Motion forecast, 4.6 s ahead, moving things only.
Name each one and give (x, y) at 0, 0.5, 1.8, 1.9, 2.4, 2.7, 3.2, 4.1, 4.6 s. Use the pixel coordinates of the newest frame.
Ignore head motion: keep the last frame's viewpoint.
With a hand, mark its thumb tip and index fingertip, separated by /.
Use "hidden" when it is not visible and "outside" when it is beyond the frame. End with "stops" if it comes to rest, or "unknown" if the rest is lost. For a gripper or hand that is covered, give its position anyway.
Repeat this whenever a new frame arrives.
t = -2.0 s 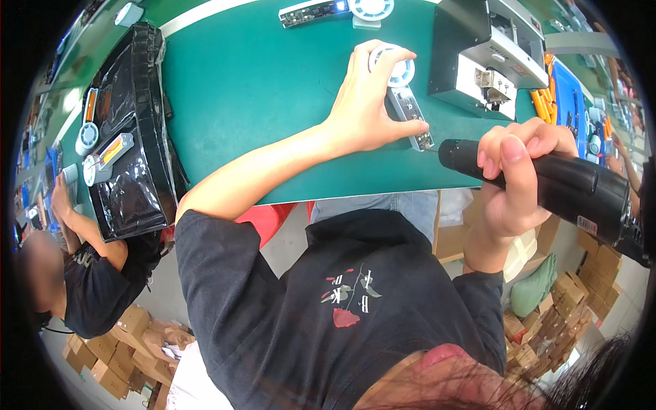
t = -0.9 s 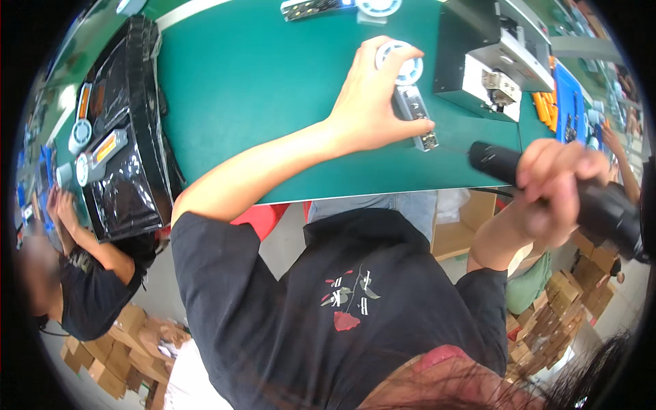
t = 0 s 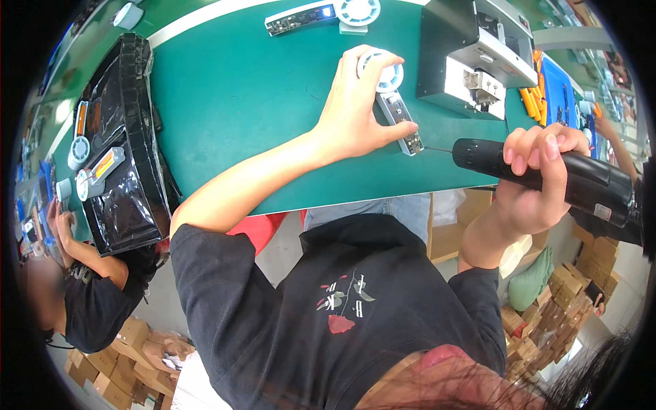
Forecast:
black electric screwdriver: (548, 174) (540, 168) (554, 128) (544, 111) (520, 111) (530, 126) (495, 169) (492, 169) (490, 164)
light blue handheld fan: (391, 99) hidden (404, 112) (405, 113) (405, 115) (405, 112) (400, 111) outside outside
light blue handheld fan: (127, 16) (127, 16) (127, 16) (127, 16) (127, 16) (127, 16) (127, 16) (127, 16) outside
right hand: (548, 142)/(562, 136) (525, 136)/(546, 134) (548, 85)/(558, 77) (510, 60)/(535, 53) (444, 71)/(485, 58) (484, 98)/(520, 82) (479, 152)/(483, 150) (478, 148)/(482, 147) (481, 144)/(482, 145)

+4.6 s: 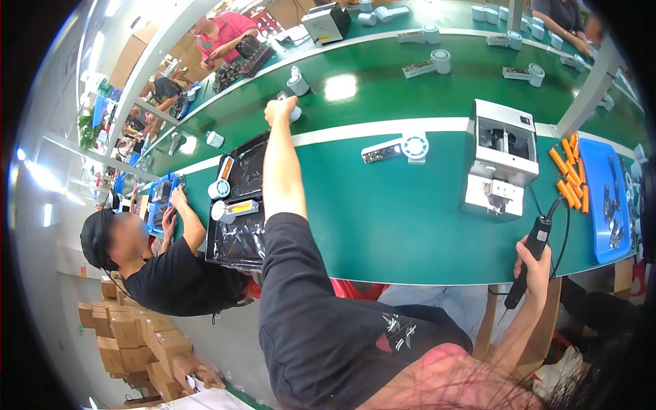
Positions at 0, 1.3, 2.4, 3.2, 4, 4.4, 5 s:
light blue handheld fan: (290, 109) (431, 228) (424, 230) (426, 230) (424, 230) (431, 229) (446, 221)
left hand: (293, 103)/(280, 108) (446, 279)/(455, 255) (409, 282)/(423, 262) (424, 279)/(430, 256) (422, 275)/(431, 255) (425, 252)/(431, 191) (445, 253)/(448, 183)

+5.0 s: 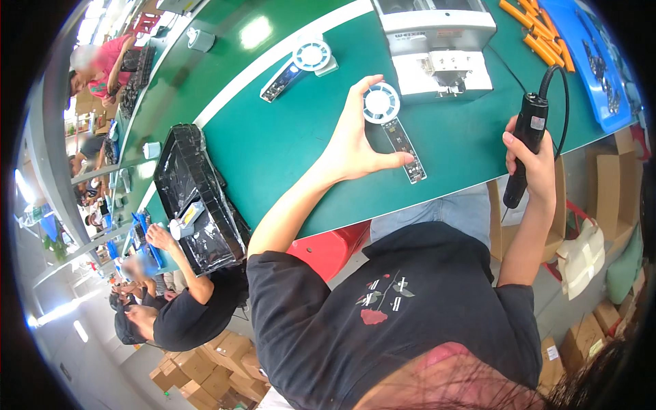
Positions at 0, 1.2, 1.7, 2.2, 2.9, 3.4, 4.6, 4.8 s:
black electric screwdriver: (525, 151) (530, 152) (596, 118) (504, 46) (434, 59) (428, 65) (453, 57) (502, 53)
left hand: (410, 162)/(378, 76) (411, 138)/(388, 83) (411, 135)/(387, 81) (414, 132)/(389, 80) (415, 132)/(390, 79) (414, 132)/(390, 79) (414, 137)/(391, 83) (416, 144)/(395, 84)

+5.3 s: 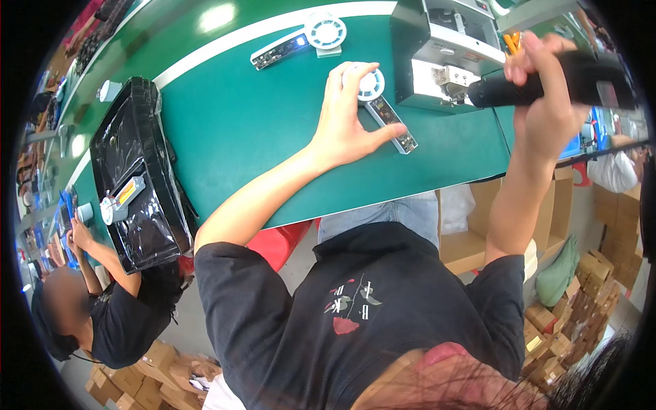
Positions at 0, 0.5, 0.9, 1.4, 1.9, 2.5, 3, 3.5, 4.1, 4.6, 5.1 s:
black electric screwdriver: (549, 84) (508, 151) (504, 153) (505, 155) (514, 162) (507, 163) (505, 165) (510, 160) (500, 160) (511, 149) (548, 76)
left hand: (396, 127)/(377, 66) (399, 135)/(382, 68) (399, 134)/(383, 67) (399, 131)/(393, 86) (400, 166)/(398, 155) (400, 162)/(393, 152) (399, 161)/(393, 151) (403, 154)/(395, 142) (396, 128)/(392, 76) (398, 128)/(390, 75) (395, 127)/(382, 68)
right hand: (529, 43)/(535, 54) (486, 117)/(509, 110) (474, 119)/(500, 112) (484, 125)/(509, 113) (514, 137)/(531, 125) (503, 135)/(522, 125) (491, 140)/(515, 131) (492, 131)/(517, 123) (468, 130)/(501, 126) (503, 119)/(519, 115) (535, 35)/(542, 51)

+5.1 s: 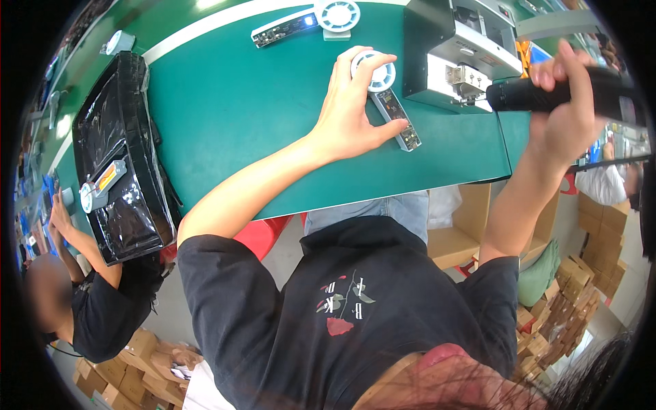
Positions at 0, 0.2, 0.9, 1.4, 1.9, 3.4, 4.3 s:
black electric screwdriver: (567, 94) (547, 139) (530, 151) (528, 149) (526, 141) (530, 175) (561, 90)
left hand: (398, 121)/(394, 59) (397, 122)/(393, 60) (397, 122)/(393, 61) (397, 122)/(394, 61) (396, 122)/(393, 62) (390, 113)/(392, 94) (392, 111)/(382, 55)
right hand: (561, 54)/(564, 69) (543, 96)/(551, 100) (507, 112)/(530, 114) (502, 135)/(523, 126) (493, 151)/(527, 127) (475, 188)/(499, 168) (546, 53)/(546, 49)

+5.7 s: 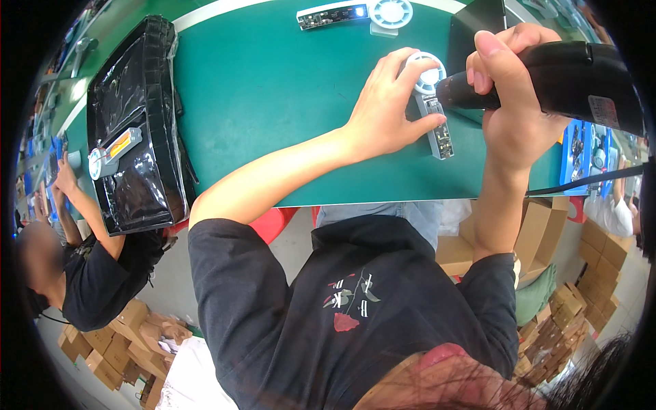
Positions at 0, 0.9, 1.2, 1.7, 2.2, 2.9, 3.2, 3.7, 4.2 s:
black electric screwdriver: (538, 84) (509, 186) (503, 180) (504, 185) (505, 177) (507, 182) (508, 187) (513, 189) (463, 153)
light blue handheld fan: (429, 102) (424, 45) outside outside outside outside outside hidden hidden
light blue handheld fan: outside outside outside outside outside (456, 138) (446, 125) (436, 137) (436, 144)
left hand: (436, 120)/(437, 64) (426, 65)/(426, 58) outside outside outside (402, 106)/(443, 95) (413, 123)/(433, 75) (432, 142)/(447, 92) (439, 153)/(454, 104)
right hand: (489, 40)/(505, 43) (497, 168)/(501, 166) (493, 160)/(497, 165) (495, 164)/(499, 165) (498, 156)/(500, 159) (500, 161)/(501, 164) (501, 166)/(503, 166) (503, 169)/(506, 168) (442, 163)/(456, 146)

